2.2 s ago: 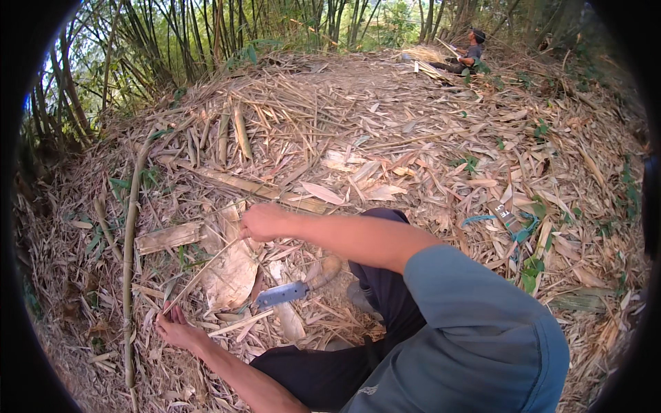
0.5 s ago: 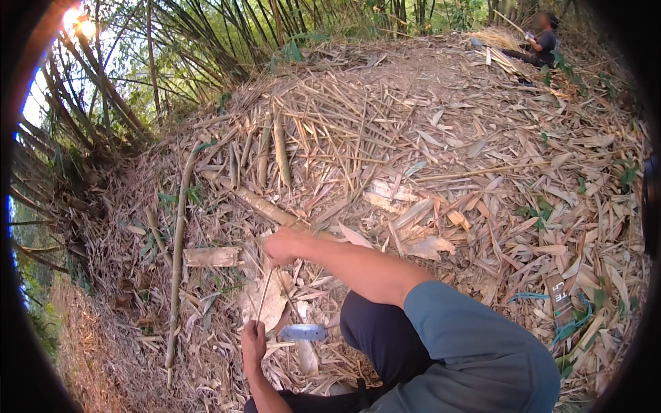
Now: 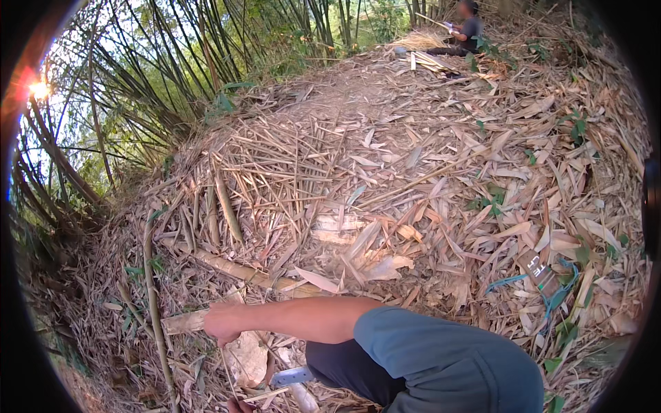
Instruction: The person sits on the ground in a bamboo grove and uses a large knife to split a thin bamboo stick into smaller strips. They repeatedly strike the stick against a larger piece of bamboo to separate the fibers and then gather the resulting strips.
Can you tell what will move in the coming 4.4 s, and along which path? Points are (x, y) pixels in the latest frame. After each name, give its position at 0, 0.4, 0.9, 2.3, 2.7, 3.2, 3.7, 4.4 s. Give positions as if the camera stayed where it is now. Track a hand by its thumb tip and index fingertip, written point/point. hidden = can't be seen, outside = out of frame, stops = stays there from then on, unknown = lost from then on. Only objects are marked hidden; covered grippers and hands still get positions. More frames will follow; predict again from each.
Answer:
thin bamboo strip: (227, 372) (226, 360) (223, 370) outside (204, 403) (205, 397) stops
left hand: (242, 399)/(236, 396) (234, 380)/(240, 384) (213, 390)/(207, 386) outside outside outside (246, 411)/outside (248, 412)/outside
right hand: (225, 347)/(224, 336) (224, 340)/(223, 330) (223, 343)/(223, 333) (286, 250)/(287, 241) (296, 220)/(300, 213) (301, 223)/(301, 217) (332, 216)/(334, 207) (331, 216)/(332, 207)

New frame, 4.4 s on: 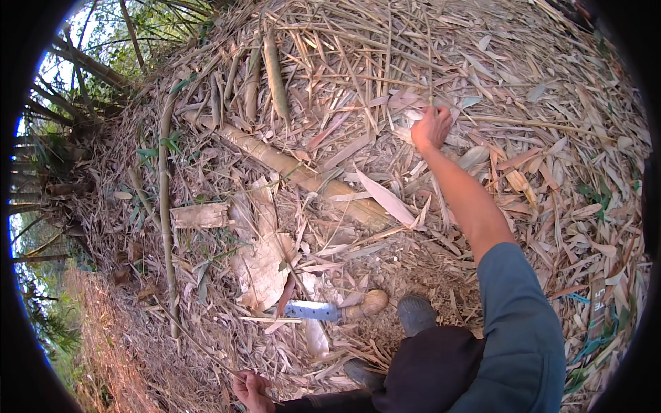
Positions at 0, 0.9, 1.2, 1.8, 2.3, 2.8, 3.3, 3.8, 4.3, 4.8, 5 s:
thin bamboo strip: (201, 346) (203, 342) (203, 342) (204, 342) (205, 342) (207, 340) (212, 341) (214, 342) (212, 338) stops
slender split bamboo piece: (431, 67) (431, 74) (431, 74) (431, 74) (443, 70) (444, 84) stops
pale split bamboo piece: hidden hidden hidden hidden hidden hidden (351, 69) (359, 65) (360, 67) (353, 81) (350, 85)
right hand: (421, 120)/(425, 109) (369, 100)/(378, 94) (391, 93)/(391, 92) (411, 88)/(407, 90) (424, 99)/(433, 101) (395, 104)/(397, 100) (369, 119)/(382, 122) (386, 109)/(391, 115) (386, 107)/(397, 113) (378, 124)/(388, 128) (374, 134)/(382, 138)

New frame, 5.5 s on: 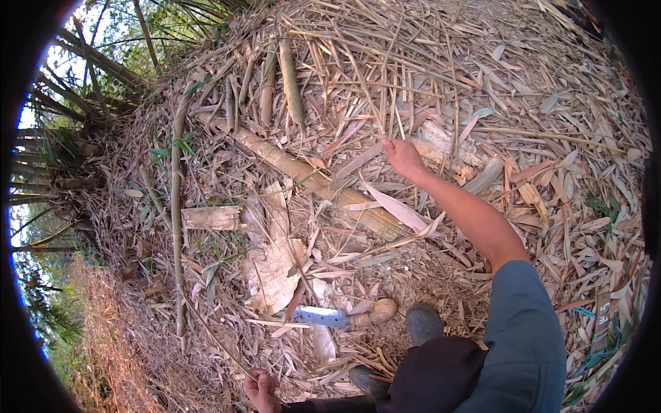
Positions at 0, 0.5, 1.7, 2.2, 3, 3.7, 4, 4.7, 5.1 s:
thin bamboo strip: (219, 341) (219, 338) (345, 164) (352, 171) (354, 174) (356, 167) (359, 157) (296, 291) (180, 329)
long bamboo stick: hidden hidden hidden hidden (374, 36) (376, 20) (404, 59) (120, 331) (183, 377)
pale split bamboo piece: (365, 91) (370, 86) (361, 77) (361, 77) (361, 77) (361, 77) (361, 77) hidden hidden
left hand: (264, 371)/(261, 376) (265, 372)/(261, 375) (363, 201)/(359, 205) (364, 203)/(361, 208) (366, 206)/(361, 208) (368, 202)/(363, 205) (367, 193)/(362, 196) (240, 317)/(243, 314) (172, 321)/(175, 320)
right hand: (386, 139)/(392, 153) (388, 126)/(390, 147) (412, 66)/(414, 65) (401, 41)/(404, 35) (391, 38)/(400, 33) (433, 40)/(430, 52) (529, 167)/(522, 192) outside outside

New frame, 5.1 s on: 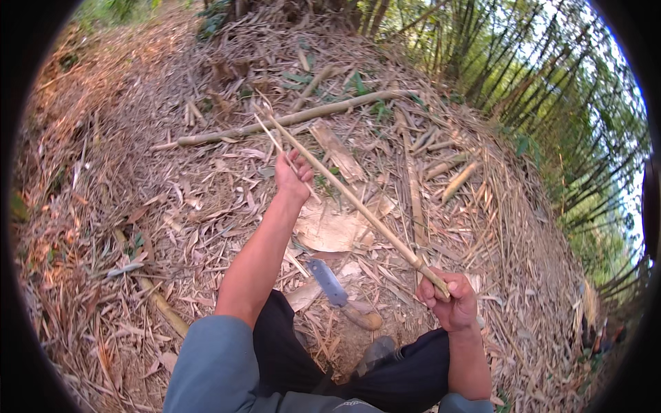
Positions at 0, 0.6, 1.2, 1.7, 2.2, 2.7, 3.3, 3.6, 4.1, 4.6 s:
thin bamboo strip: (290, 162) (246, 137) (265, 155) (270, 160) (269, 154) (366, 230) (366, 230) hidden hidden hidden
long bamboo stick: (353, 200) (310, 177) (324, 193) (327, 206) (328, 210) (349, 203) (362, 212) (401, 276) (396, 285) (399, 286)
left hand: (290, 151)/(296, 155) (249, 121)/(264, 119) (257, 119)/(270, 125) (268, 121)/(269, 135) (264, 126)/(275, 137) (228, 235)/(226, 231) (302, 182)/(294, 166) (343, 253)/(325, 240) (349, 270)/(329, 259) (352, 275)/(328, 267)
right hand: (456, 281)/(441, 300) (410, 276)/(404, 279) (403, 276)/(392, 275) (396, 285)/(386, 294) (380, 280)/(373, 300) (413, 266)/(416, 269) (460, 266)/(464, 257) (483, 315)/(491, 311) (483, 322)/(491, 317) (481, 325)/(486, 322)

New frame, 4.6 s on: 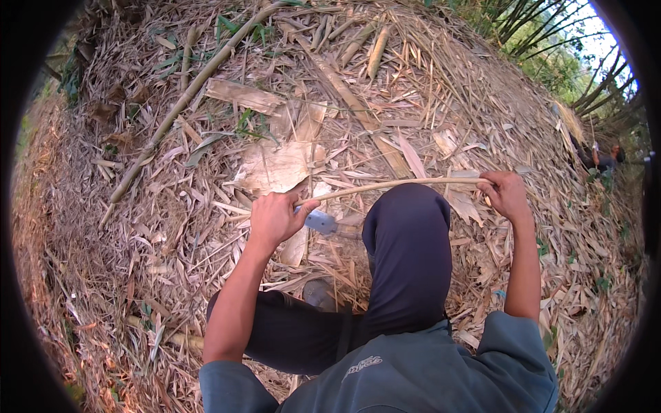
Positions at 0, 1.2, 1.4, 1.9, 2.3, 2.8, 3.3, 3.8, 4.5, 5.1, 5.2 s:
long bamboo stick: (372, 187) (377, 185) (369, 183) (372, 188) (374, 187) (388, 159) (390, 159) (389, 170) (385, 182) (361, 180) (333, 170)
left hand: (318, 204)/(293, 210) (320, 199)/(297, 197) (311, 192)/(283, 191) (321, 199)/(290, 202) (325, 206)/(291, 213) (335, 195)/(309, 199) (340, 195)/(314, 200) (336, 205)/(309, 212) (335, 206)/(303, 215) (298, 206)/(276, 200) (274, 197)/(252, 184)
right hand: (479, 184)/(483, 179) (489, 187)/(493, 178) (488, 186)/(494, 177) (490, 197)/(495, 195) (494, 200)/(499, 197) (499, 183)/(502, 182) (504, 184)/(507, 186) (503, 188)/(508, 190) (503, 191)/(506, 195) (494, 159)/(496, 150) (477, 142)/(479, 131)

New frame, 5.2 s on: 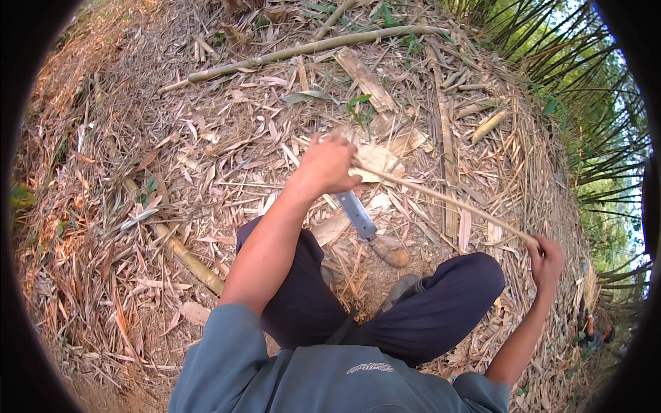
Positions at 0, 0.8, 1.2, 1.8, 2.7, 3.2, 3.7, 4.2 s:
long bamboo stick: (426, 191) (376, 151) (368, 151) (348, 156) (349, 158) (348, 162) (276, 98) (254, 107)
left hand: (368, 177)/(355, 154) (368, 158)/(349, 151) (360, 151)/(334, 147) (350, 157)/(328, 155) (367, 158)/(348, 161) (373, 165)/(359, 164) (291, 88)/(283, 91) (271, 91)/(261, 98)
right hand: (530, 243)/(535, 236) (474, 180)/(483, 166) (459, 186)/(471, 200) (450, 182)/(465, 192) (463, 159)/(463, 162) (466, 159)/(462, 157) (395, 182)/(400, 179) (370, 235)/(379, 233)

